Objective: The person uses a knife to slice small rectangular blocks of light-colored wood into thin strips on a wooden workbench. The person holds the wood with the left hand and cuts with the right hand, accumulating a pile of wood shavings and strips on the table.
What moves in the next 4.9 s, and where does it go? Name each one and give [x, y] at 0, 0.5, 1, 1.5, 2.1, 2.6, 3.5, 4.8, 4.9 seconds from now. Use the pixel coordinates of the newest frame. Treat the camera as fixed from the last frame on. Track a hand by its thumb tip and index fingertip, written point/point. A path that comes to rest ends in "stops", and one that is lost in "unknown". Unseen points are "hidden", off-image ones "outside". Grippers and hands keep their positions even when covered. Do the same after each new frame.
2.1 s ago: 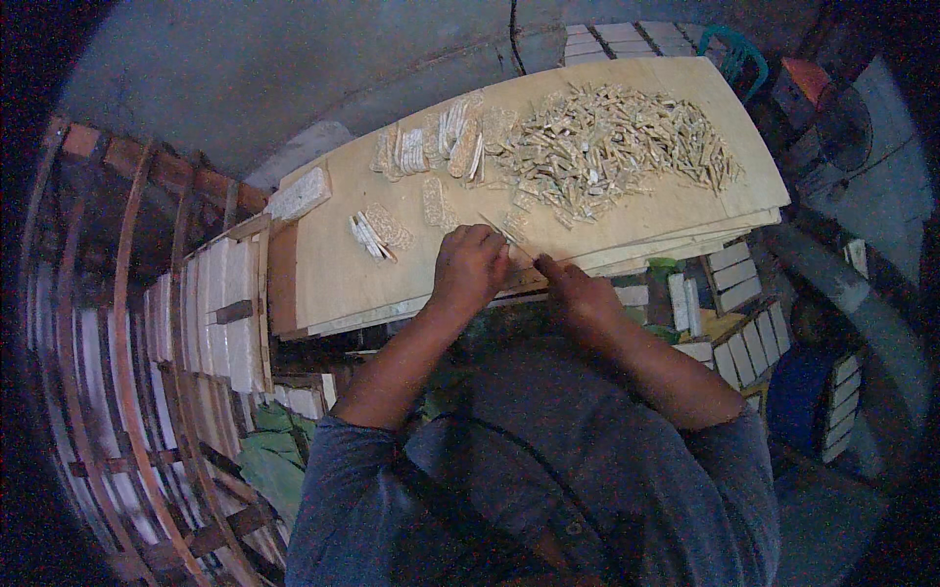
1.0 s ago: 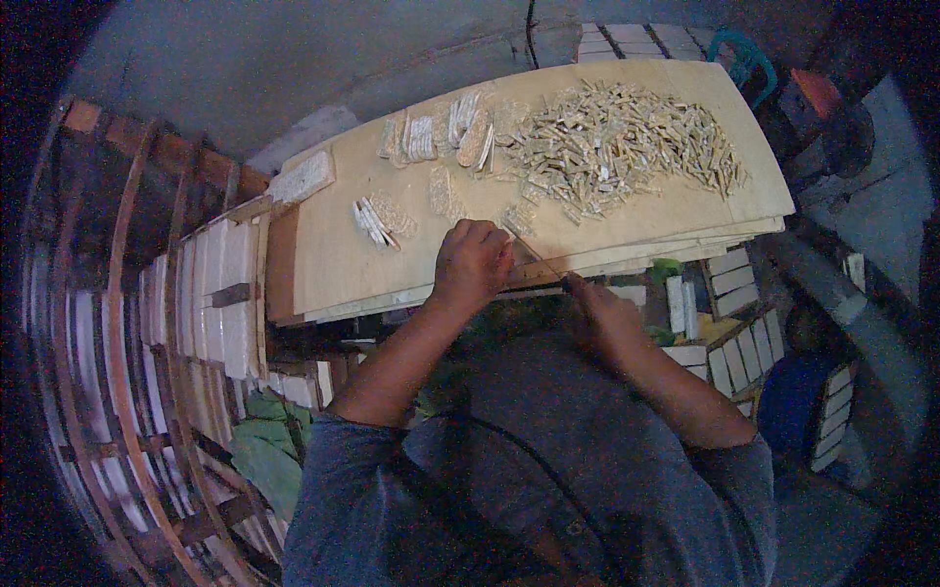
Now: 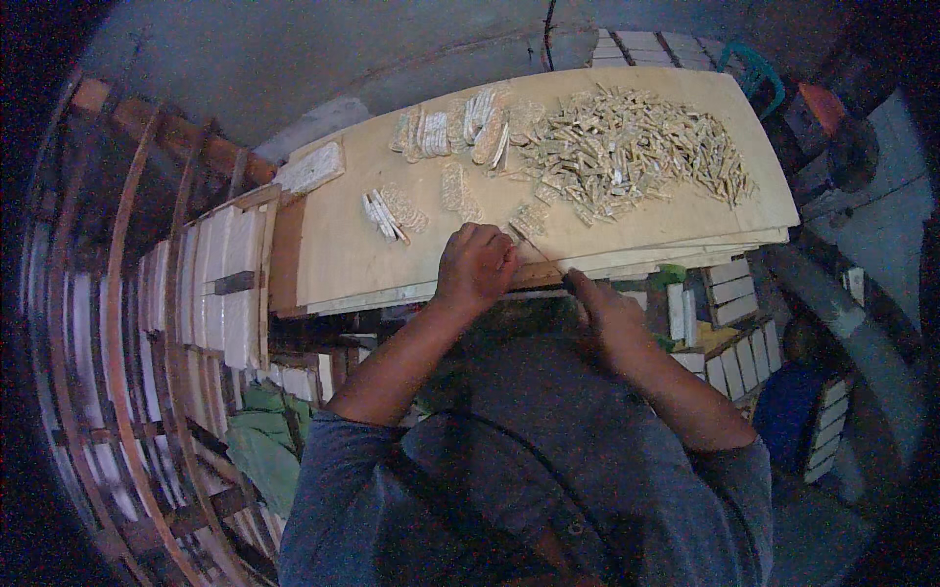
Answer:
knife with yellow and black handle: [555, 266] [556, 275] [554, 267] [580, 216] [619, 186] [699, 233] [708, 269] [568, 243] [553, 251]
left hand: [510, 256]/[506, 248] [505, 257]/[503, 249] [504, 259]/[503, 246] [507, 254]/[505, 236] [556, 209]/[543, 172] [551, 159]/[552, 156] [613, 105]/[607, 91] [523, 249]/[501, 212] [512, 251]/[494, 215]
right hand: [575, 315]/[566, 271] [582, 318]/[569, 277] [588, 302]/[574, 268] [604, 244]/[598, 211] [638, 232]/[640, 202] [700, 275]/[704, 249] [707, 312]/[713, 286] [594, 278]/[586, 245] [584, 277]/[573, 248]

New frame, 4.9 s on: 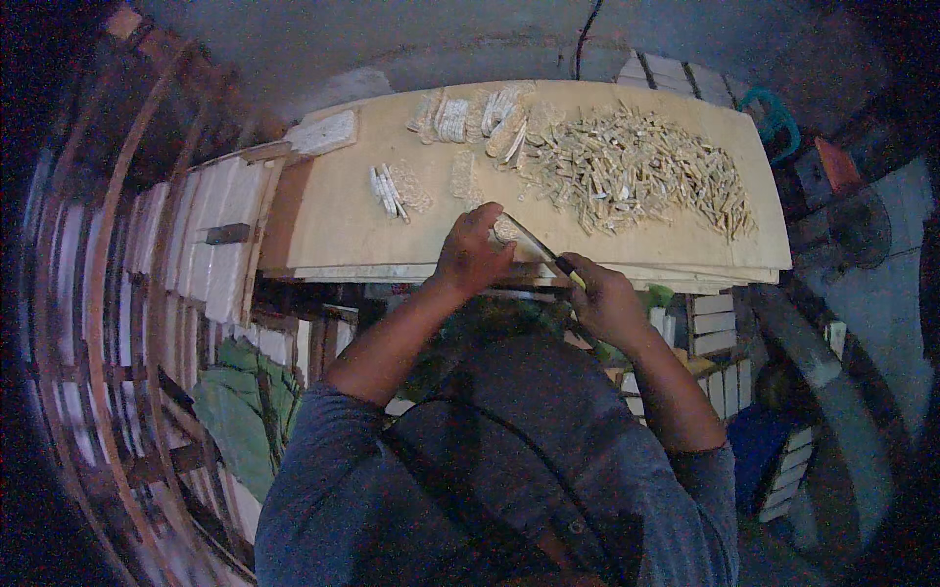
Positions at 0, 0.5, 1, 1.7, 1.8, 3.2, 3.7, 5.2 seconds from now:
knife with yellow and black handle: [549, 254] [570, 256] [555, 252] [545, 248] [542, 244] [554, 266] [536, 242] [551, 262]
short bundle of pale wood strips: [502, 233] [527, 233] [533, 238] [533, 236] [530, 235] stops
left hand: [509, 247]/[497, 209] [531, 251]/[524, 216] [527, 249]/[533, 237] [526, 251]/[530, 238] [526, 252]/[530, 238] [513, 252]/[522, 238] stops
right hand: [575, 284]/[569, 253] [590, 294]/[586, 261] [572, 297]/[570, 256] [573, 304]/[566, 257] [564, 302]/[558, 254] [574, 310]/[570, 276] [559, 289]/[555, 249] [572, 303]/[566, 272]

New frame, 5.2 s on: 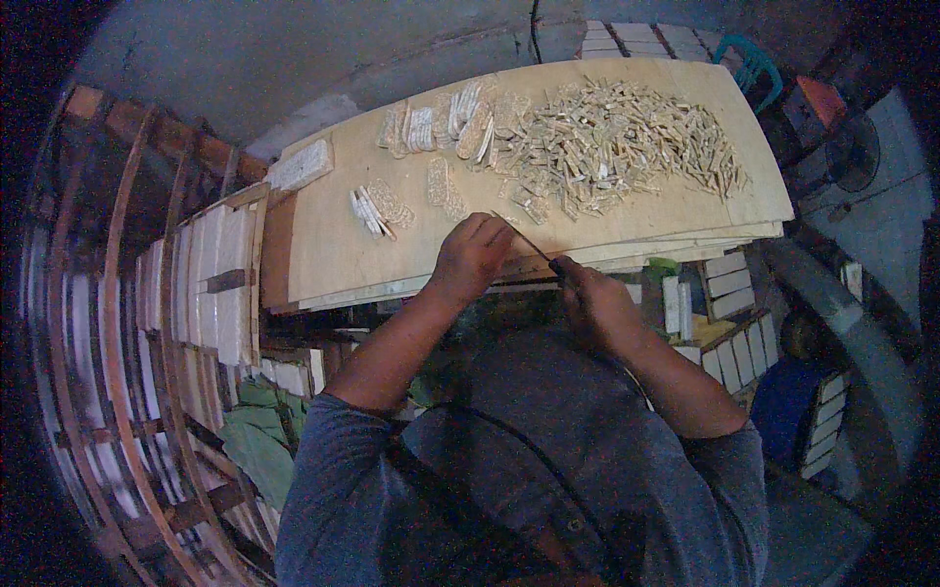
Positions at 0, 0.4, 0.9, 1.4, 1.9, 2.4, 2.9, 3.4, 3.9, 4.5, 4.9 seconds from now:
knife with yellow and black handle: [542, 254] [546, 260] [536, 263] [591, 203] [612, 223] [626, 233] [635, 245] [632, 254] [606, 247] [583, 250] [577, 244]
short bundle of pale wood strips: [508, 230] [506, 229] [439, 175] hidden hidden hidden hidden hidden hidden hidden hidden
flat row of tan wood strips: [442, 186] [442, 186] [442, 186] [436, 184] [435, 178] [448, 197] hidden hidden hidden [449, 205] [449, 205]
bundle of long white and tan wood strips: [476, 138] [476, 138] [476, 138] [476, 138] [476, 138] [476, 138] [480, 133] [468, 119] [499, 162] [493, 214] [486, 221]
left hand: [504, 250]/[510, 233] [500, 248]/[506, 233] [445, 182]/[430, 163] [459, 192]/[423, 172] [442, 196]/[426, 181] [454, 198]/[434, 184] [479, 156]/[458, 125] [457, 147]/[447, 112] [492, 186]/[481, 149] [469, 223]/[484, 205] [463, 227]/[477, 205]
right hand: [569, 291]/[559, 261] [571, 291]/[562, 262] [572, 293]/[562, 261] [612, 245]/[609, 209] [631, 269]/[631, 231] [646, 282]/[647, 247] [653, 291]/[655, 260] [651, 299]/[651, 267] [631, 295]/[631, 256] [614, 293]/[607, 259] [605, 281]/[599, 245]

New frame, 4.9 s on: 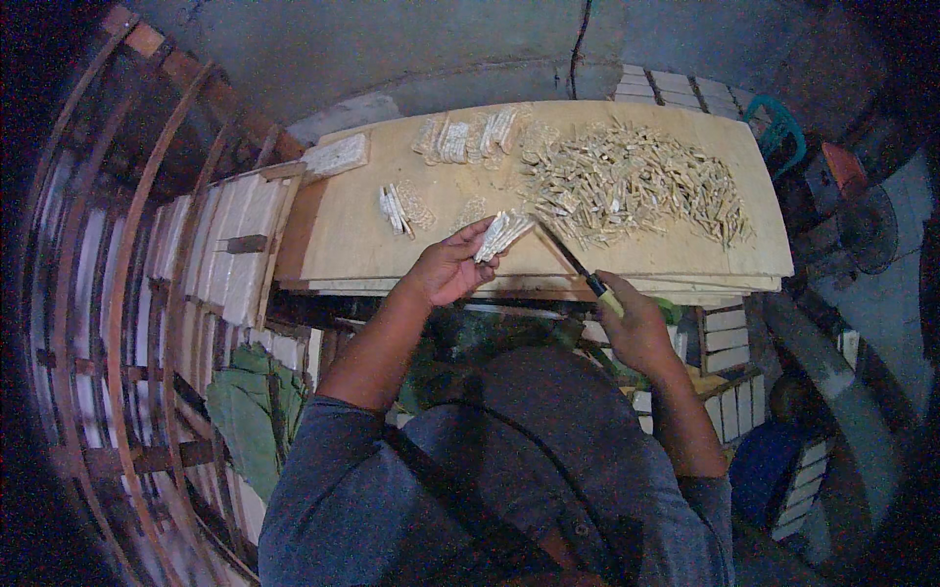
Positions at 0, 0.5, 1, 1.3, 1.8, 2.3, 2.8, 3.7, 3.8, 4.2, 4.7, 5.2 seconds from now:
knife with yellow and black handle: [582, 270] [574, 284] [561, 254] [547, 260] [561, 248] [542, 260] [543, 257] [543, 252] [543, 253] [542, 252] [561, 257] [547, 254]
bundle of long white and tan wood strips: [502, 235] [494, 262] [484, 258] [479, 250] [477, 213] [503, 231] [505, 231] [507, 227] [507, 226] [508, 225] [500, 231] [510, 225]
left hand: [480, 237]/[496, 220] [476, 266]/[488, 251] [490, 276]/[471, 251] [483, 267]/[462, 249] [483, 238]/[467, 214] [504, 253]/[494, 228] [497, 255]/[488, 221] [516, 242]/[498, 218] [517, 242]/[499, 219] [512, 244]/[498, 221] [507, 255]/[488, 224] [507, 242]/[509, 229]
right hand: [602, 308]/[602, 274] [594, 318]/[593, 287] [578, 288]/[576, 260] [567, 300]/[562, 266] [579, 286]/[577, 249] [560, 296]/[556, 265] [559, 295]/[556, 264] [546, 296]/[553, 262] [546, 294]/[553, 261] [555, 292]/[557, 259] [573, 293]/[574, 260] [558, 300]/[556, 257]

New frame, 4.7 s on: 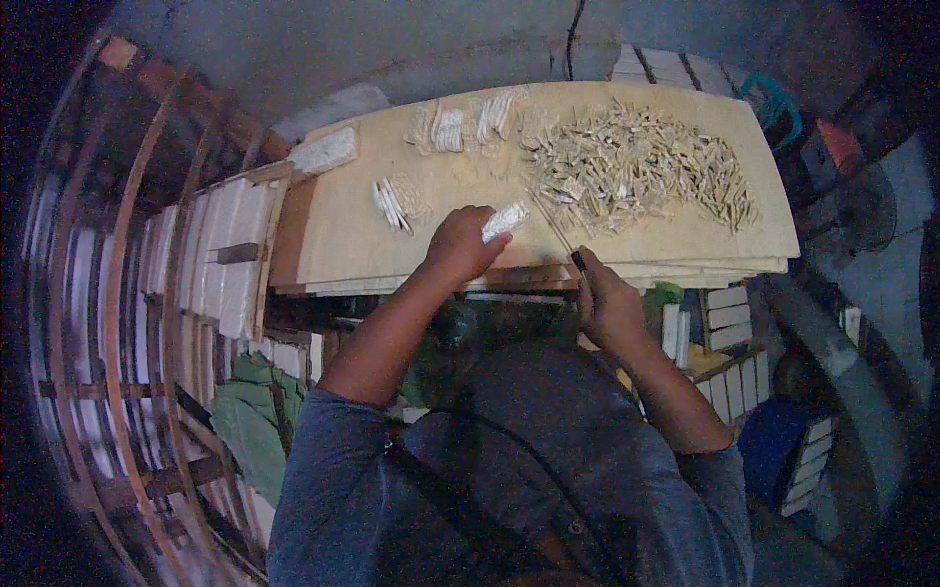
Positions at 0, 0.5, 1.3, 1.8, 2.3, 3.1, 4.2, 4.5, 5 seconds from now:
knife with yellow and black handle: [568, 247] [553, 243] [530, 229] [535, 235] [548, 253] [520, 225] [543, 257] [531, 247] [536, 254]
left hand: [511, 246]/[490, 214] [512, 233]/[513, 219] [507, 234]/[512, 216] [505, 233]/[508, 218] [506, 233]/[507, 219] [501, 236]/[504, 221] [500, 235]/[502, 224] stops
right hand: [582, 283]/[582, 249] [566, 290]/[562, 246] [551, 287]/[545, 239] [550, 289]/[546, 240] [560, 301]/[556, 256] [540, 284]/[533, 237] [558, 307]/[553, 261] [550, 298]/[542, 251] [549, 300]/[542, 256]

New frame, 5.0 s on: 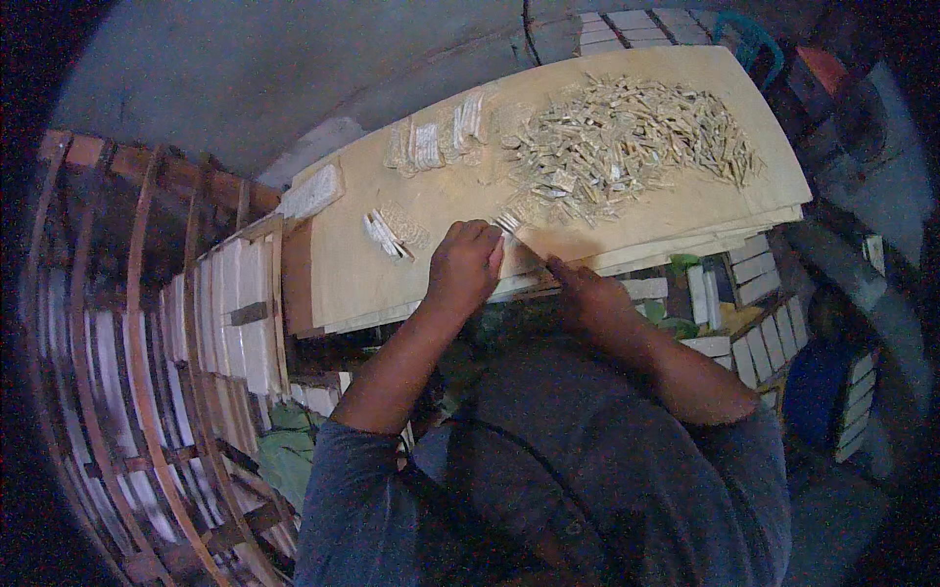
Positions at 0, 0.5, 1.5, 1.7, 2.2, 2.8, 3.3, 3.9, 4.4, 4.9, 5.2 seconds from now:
knife with yellow and black handle: [539, 255] [547, 265] [546, 271] [504, 245] [515, 254] [535, 271] [654, 254] [695, 282] [727, 304] [715, 298] [642, 266]
bundle of long white and tan wood strips: [501, 229] [500, 230] [495, 235] [496, 236] [493, 240] [492, 240] [513, 223] [484, 245] stops
left hand: [499, 246]/[496, 237] [497, 248]/[494, 240] [492, 252]/[490, 246] [490, 254]/[488, 246] [490, 253]/[488, 248] [488, 259]/[485, 250] [515, 246]/[518, 191] [538, 147]/[538, 137] [653, 61]/[644, 62] [580, 149]/[539, 86] [499, 260]/[478, 212]
right hand: [562, 299]/[546, 256] [571, 308]/[554, 265] [571, 315]/[555, 271] [542, 294]/[523, 255] [545, 303]/[528, 259] [561, 317]/[546, 273] [671, 305]/[671, 265] [702, 328]/[707, 294] [726, 350]/[736, 318] [716, 343]/[724, 311] [666, 309]/[660, 272]

